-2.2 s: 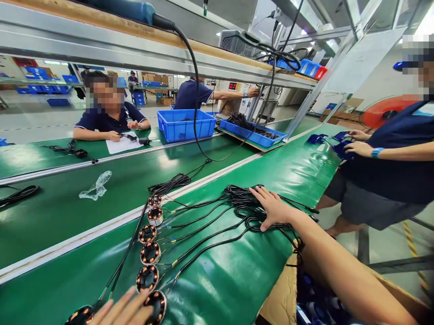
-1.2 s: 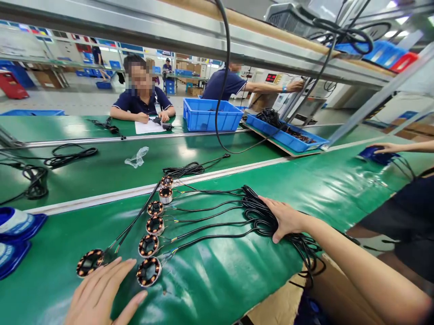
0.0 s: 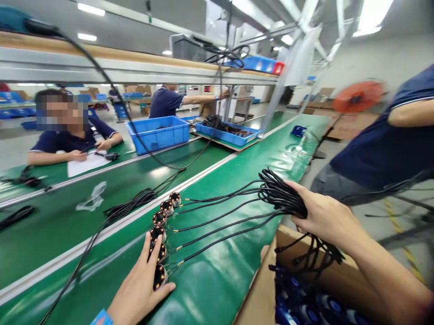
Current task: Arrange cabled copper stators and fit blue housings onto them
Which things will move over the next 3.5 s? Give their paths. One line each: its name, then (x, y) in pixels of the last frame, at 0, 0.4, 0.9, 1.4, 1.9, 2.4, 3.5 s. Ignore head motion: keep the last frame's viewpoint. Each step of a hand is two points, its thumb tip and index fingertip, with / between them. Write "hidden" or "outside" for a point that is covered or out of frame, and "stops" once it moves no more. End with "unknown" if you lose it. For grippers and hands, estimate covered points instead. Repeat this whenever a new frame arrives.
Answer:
bunch of copper stators with black cables: (241, 206) (277, 156) (202, 189) stops
pair of copper stators with black cables: (108, 219) (108, 219) (108, 219) (108, 233) (200, 216) (198, 242) (199, 238)
left hand: (168, 278)/(160, 236) (231, 212)/(225, 179) (211, 284)/(219, 269) outside outside outside outside
right hand: (294, 212)/(286, 182) (305, 170)/(319, 154) (201, 201)/(193, 193) (140, 211)/(141, 202) (227, 190)/(224, 178) (179, 239)/(174, 228) (111, 314)/(117, 314)

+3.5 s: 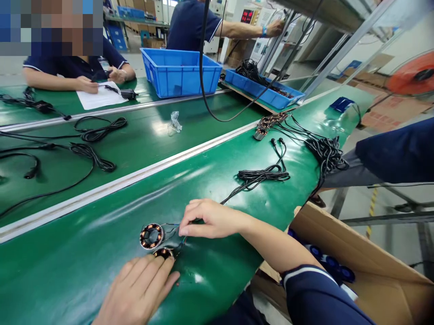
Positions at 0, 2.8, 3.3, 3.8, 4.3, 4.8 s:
pair of copper stators with black cables: (239, 190) (232, 183) (234, 183) (252, 172) (299, 146) (289, 150)
right hand: (182, 237)/(182, 237) (298, 186)/(288, 167) (296, 177)/(289, 162) (317, 184)/(314, 185) (330, 157)/(328, 155) (209, 149)/(209, 141)

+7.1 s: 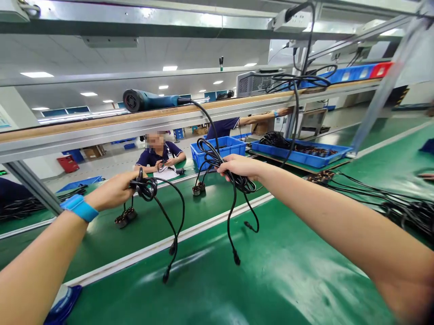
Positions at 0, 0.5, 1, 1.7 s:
pair of copper stators with black cables: (220, 168) (246, 216) (270, 261) (258, 252)
pair of copper stators with black cables: (144, 192) (243, 235) (229, 284) (229, 283)
left hand: (138, 180)/(147, 180) (211, 223)/(233, 220) (160, 235)/(162, 217) outside/(129, 305)

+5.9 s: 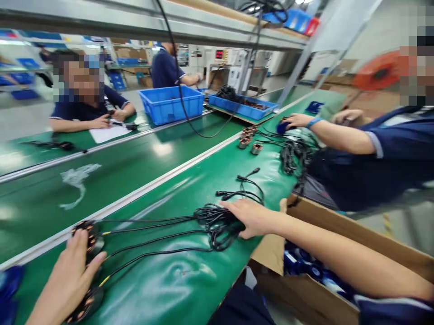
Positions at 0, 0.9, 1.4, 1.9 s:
pair of copper stators with black cables: (198, 217) (234, 183) (251, 162) (258, 155)
pair of copper stators with black cables: (207, 240) (238, 205) (256, 184) hidden

